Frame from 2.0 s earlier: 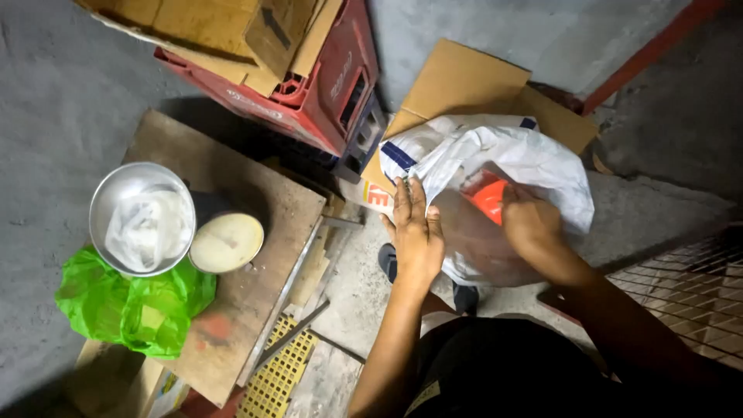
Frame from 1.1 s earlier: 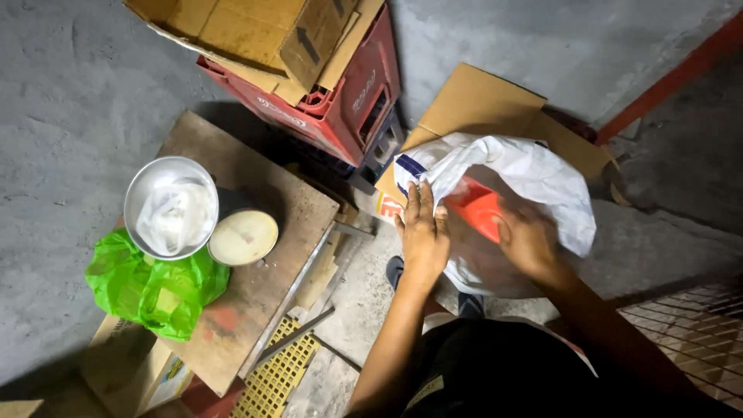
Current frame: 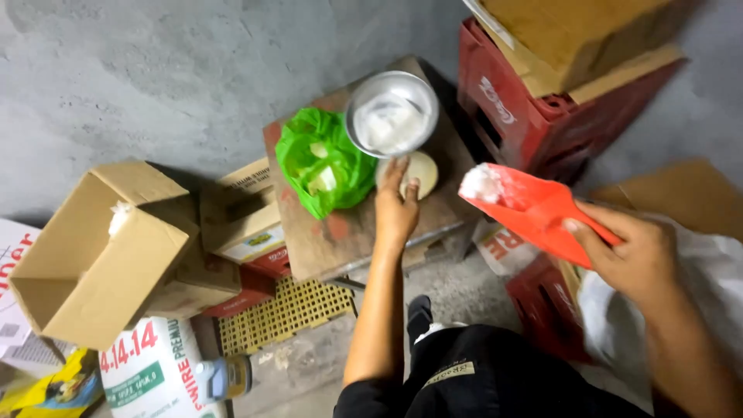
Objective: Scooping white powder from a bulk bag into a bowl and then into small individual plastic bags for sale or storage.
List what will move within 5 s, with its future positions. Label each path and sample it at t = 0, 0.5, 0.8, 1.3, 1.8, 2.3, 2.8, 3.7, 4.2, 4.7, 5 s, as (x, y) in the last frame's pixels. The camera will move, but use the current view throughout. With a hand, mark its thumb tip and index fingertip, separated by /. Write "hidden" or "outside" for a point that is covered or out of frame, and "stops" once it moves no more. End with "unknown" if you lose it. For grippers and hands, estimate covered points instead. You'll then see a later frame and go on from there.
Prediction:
red plastic scoop: (533, 211) (405, 104) (396, 98) (386, 89) (464, 129) (690, 291) (664, 297) hidden hidden hidden hidden
small clear plastic bag: (389, 123) (391, 127) (396, 125) (396, 121) (396, 111) (396, 111) (396, 111) (396, 111) (388, 115) (329, 138) (328, 235)
left hand: (415, 181)/(405, 157) (364, 126)/(371, 119) (373, 112)/(376, 96) (369, 106)/(377, 85) (415, 148)/(407, 119) (577, 249)/(581, 218) (579, 275)/(587, 247) (374, 157)/(370, 121) (366, 121)/(371, 107) (310, 153)/(301, 137) (308, 246)/(305, 239)
right hand: (573, 223)/(583, 201) (420, 103)/(422, 84) (405, 106)/(402, 87) (403, 99)/(408, 97) (484, 138)/(495, 125) (732, 331)/(742, 316) (697, 317)/(708, 296) (428, 138)/(424, 105) (402, 103)/(393, 95) (343, 115)/(336, 111) (330, 217)/(323, 217)

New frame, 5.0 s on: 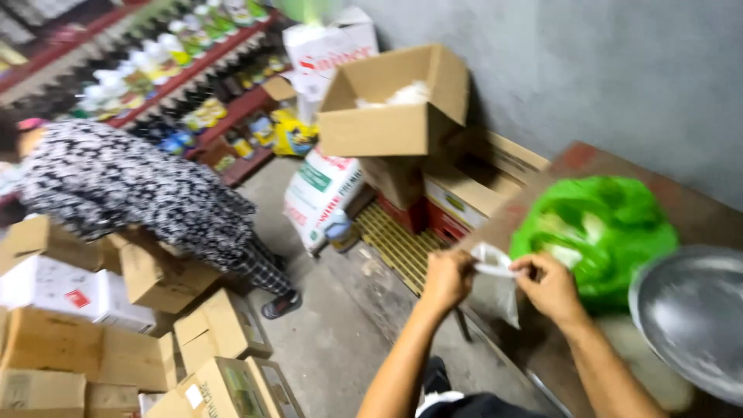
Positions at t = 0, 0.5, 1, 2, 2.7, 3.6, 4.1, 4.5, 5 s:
small clear plastic bag: (495, 284) (488, 276) (473, 274) (465, 284) (485, 279) (470, 284) (473, 292) (484, 305) (482, 286)
left hand: (472, 270)/(478, 264) (449, 259)/(449, 259) (455, 265)/(456, 261) (450, 259)/(449, 256) (513, 314)/(490, 264) (506, 309)/(495, 311) (508, 325)/(494, 318) (483, 309)/(488, 307) (489, 301)/(491, 300)
right hand: (516, 276)/(512, 269) (545, 260)/(544, 252) (481, 306)/(477, 279) (527, 298)/(532, 291) (484, 264)/(480, 257) (503, 302)/(469, 279) (506, 314)/(465, 287) (513, 311)/(506, 298) (496, 300)/(488, 288)

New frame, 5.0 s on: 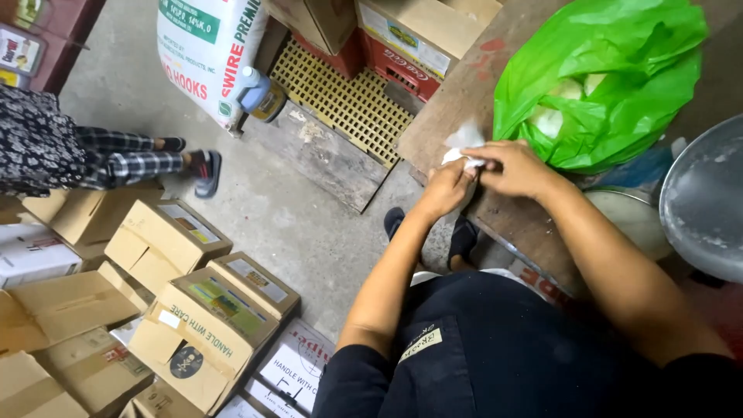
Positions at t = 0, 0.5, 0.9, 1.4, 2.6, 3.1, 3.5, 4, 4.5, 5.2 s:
small clear plastic bag: (463, 156) (478, 174) (522, 139) (464, 167) (477, 161) (483, 153) (489, 160) (492, 124) outside outside
left hand: (472, 173)/(473, 170) (472, 169)/(470, 159) (516, 153)/(533, 143) (461, 156)/(464, 149) (476, 152)/(479, 159) (473, 157)/(477, 147) (471, 155)/(472, 147) (468, 115)/(474, 107) outside outside
right hand: (483, 173)/(472, 158) (517, 194)/(513, 194) (463, 201)/(445, 200) (489, 154)/(484, 152) (488, 163)/(493, 156) (491, 155)/(497, 150) (490, 172)/(501, 155) (508, 138)/(515, 130) outside outside

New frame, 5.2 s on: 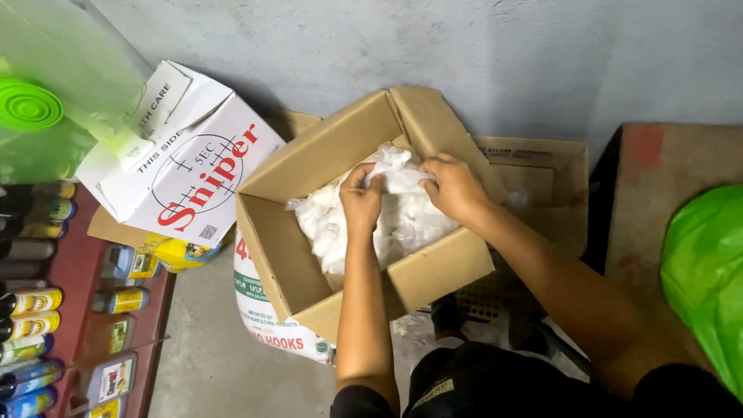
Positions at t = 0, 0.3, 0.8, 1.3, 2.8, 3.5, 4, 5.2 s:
small clear plastic bag: hidden hidden hidden hidden (693, 271) outside outside outside
left hand: (380, 176)/(380, 168) (395, 170)/(389, 142) (572, 197)/(582, 184) (737, 314)/outside (653, 260)/(650, 262) outside outside outside
right hand: (422, 182)/(421, 171) (425, 171)/(418, 162) (561, 207)/(567, 200) (722, 322)/(736, 311) outside outside outside outside

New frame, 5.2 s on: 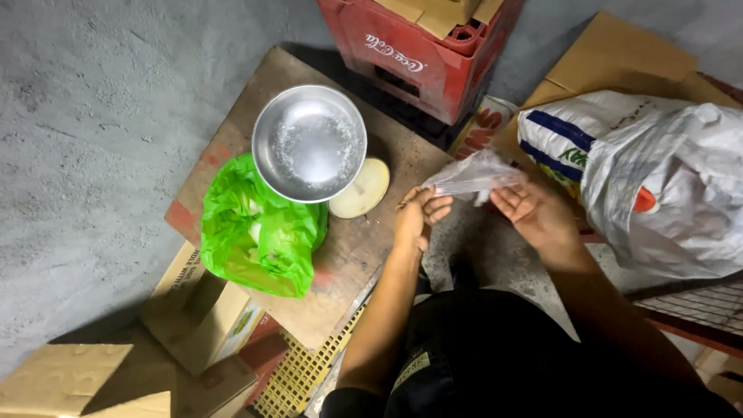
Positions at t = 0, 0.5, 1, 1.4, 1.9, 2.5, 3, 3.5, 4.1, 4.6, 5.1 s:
red plastic scoop: (643, 200) (643, 200) (643, 200) (643, 200) (643, 200) (643, 200) (643, 200) (643, 200) (643, 200) (643, 200) (656, 165)
small clear plastic bag: (474, 175) (480, 203) (479, 209) (469, 218) (467, 202) (350, 128) (304, 143) (322, 169) stops
large white woven sack: (650, 180) (650, 180) (650, 180) (650, 180) (650, 180) (650, 180) (650, 180) (650, 180) (650, 180) (686, 166) (728, 188)
left hand: (431, 189)/(433, 188) (447, 177)/(452, 178) (438, 185)/(447, 182) (449, 224)/(445, 220) (428, 197)/(437, 187) (312, 154)/(299, 126) (290, 174)/(264, 143) (311, 206)/(295, 173) (551, 196)/(523, 135) (571, 164)/(561, 162) (629, 153)/(618, 130)
right hand: (521, 184)/(509, 179) (492, 202)/(478, 191) (503, 204)/(491, 201) (498, 199)/(486, 205) (503, 198)/(489, 196) (377, 129)/(362, 95) (337, 128)/(300, 112) (360, 171)/(317, 145) (634, 152)/(666, 126) outside (687, 186)/(689, 171)

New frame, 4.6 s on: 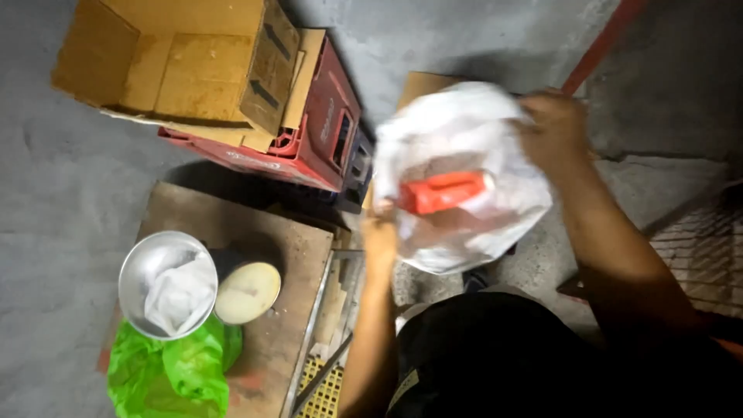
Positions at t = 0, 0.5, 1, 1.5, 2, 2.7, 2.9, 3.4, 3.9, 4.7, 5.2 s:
red plastic scoop: (441, 193) (440, 185) (453, 188) (447, 171) (440, 183) (449, 175) (445, 176) (465, 190) (446, 187) (503, 175) (360, 206)
large white woven sack: (461, 178) (490, 186) (491, 181) (490, 183) (482, 183) (488, 177) (486, 177) (476, 175) (476, 182) (478, 183) (453, 214)
left hand: (389, 203)/(389, 201) (408, 186)/(401, 169) (404, 188)/(396, 170) (402, 187)/(398, 170) (403, 185)/(398, 168) (407, 183)/(402, 165) (407, 183)/(401, 165) (404, 183)/(398, 166) (402, 186)/(394, 169) (398, 199)/(384, 178) (226, 291)/(207, 271)
right hand: (505, 121)/(512, 106) (465, 194)/(461, 183) (472, 191)/(482, 189) (458, 186)/(450, 175) (444, 186)/(452, 177) (465, 181)/(464, 176) (457, 186)/(467, 188) (473, 198)/(477, 185) (457, 195)/(464, 186) (540, 188)/(558, 181) (390, 197)/(393, 192)

